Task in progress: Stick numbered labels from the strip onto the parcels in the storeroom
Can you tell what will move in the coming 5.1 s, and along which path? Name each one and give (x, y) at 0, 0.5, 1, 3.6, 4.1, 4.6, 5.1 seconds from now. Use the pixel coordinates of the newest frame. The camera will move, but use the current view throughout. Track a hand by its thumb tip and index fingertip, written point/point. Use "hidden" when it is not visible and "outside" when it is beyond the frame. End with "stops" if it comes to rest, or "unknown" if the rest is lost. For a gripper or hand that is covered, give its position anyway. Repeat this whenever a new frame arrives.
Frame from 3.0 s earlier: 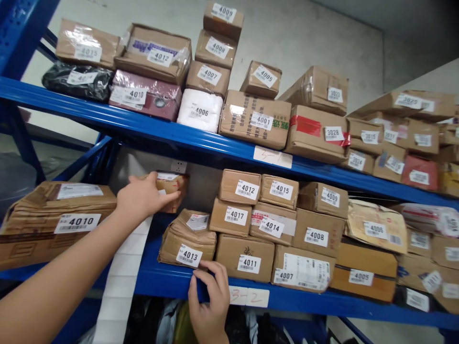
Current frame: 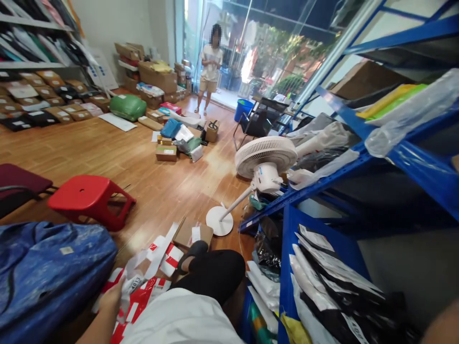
large cardboard box labelled 4010: hidden hidden (230, 122) hidden (261, 91) stops
smartphone with charging cable: hidden hidden hidden (276, 99) (276, 99) (277, 99) (279, 90)

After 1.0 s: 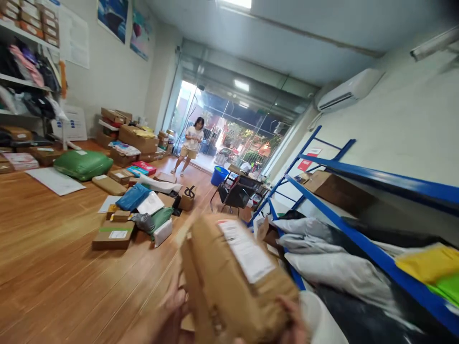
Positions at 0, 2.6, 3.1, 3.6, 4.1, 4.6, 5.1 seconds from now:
large cardboard box labelled 4010: (233, 277) hidden (238, 164) stops

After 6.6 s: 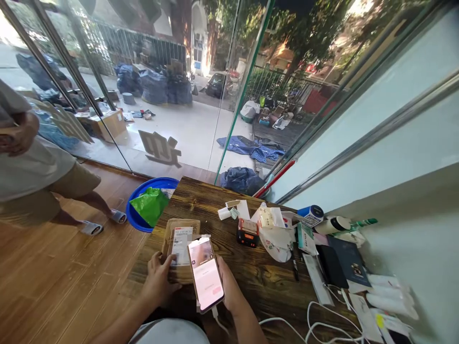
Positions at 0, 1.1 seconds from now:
smartphone with charging cable: (206, 272) (193, 273)
left hand: (172, 283)/(173, 258) (179, 246)/(177, 264)
right hand: (219, 256)/(204, 254) (206, 256)/(194, 254)

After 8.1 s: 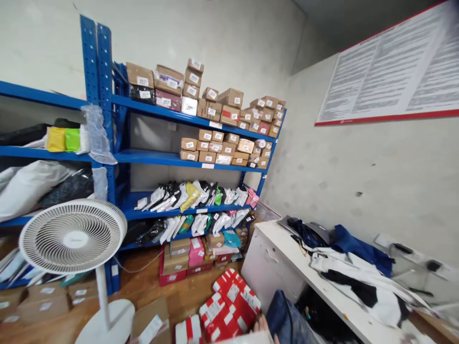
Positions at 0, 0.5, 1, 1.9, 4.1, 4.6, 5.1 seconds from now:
strip of numbered labels: hidden outside (156, 313) outside hidden hidden (198, 232)

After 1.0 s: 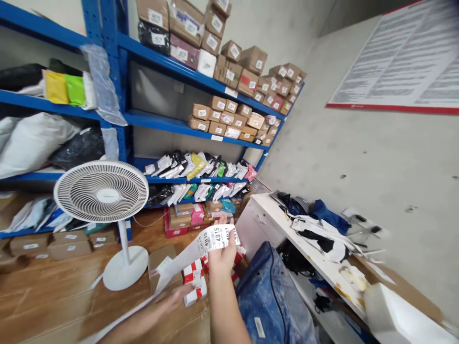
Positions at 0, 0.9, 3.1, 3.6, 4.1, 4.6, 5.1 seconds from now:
strip of numbered labels: (201, 247) (186, 268) hidden hidden (203, 199) (199, 195) (199, 193)
left hand: (178, 288)/(188, 288) (189, 235)/(193, 244) (220, 196)/(220, 193) (199, 186)/(200, 185) (198, 187)/(197, 186) (197, 188)/(197, 188) (195, 192)/(194, 189)
right hand: (234, 228)/(232, 217) (201, 248)/(204, 231) unknown

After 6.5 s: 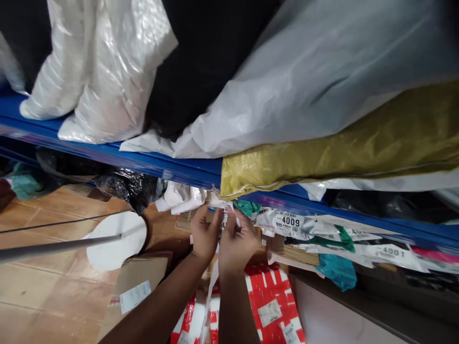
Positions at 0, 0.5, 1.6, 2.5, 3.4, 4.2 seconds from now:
strip of numbered labels: (220, 234) (231, 226) (212, 226) (218, 221) (208, 231) (213, 241)
left hand: (220, 208)/(220, 211) (229, 219)/(237, 217) (217, 211)/(215, 191) (214, 193)/(218, 192) (213, 203)/(206, 186) (208, 210)/(217, 207)
right hand: (233, 210)/(228, 207) (235, 212)/(233, 214) (229, 204)/(226, 195) (225, 200)/(223, 196) (209, 225)/(212, 242) (216, 229)/(219, 249)

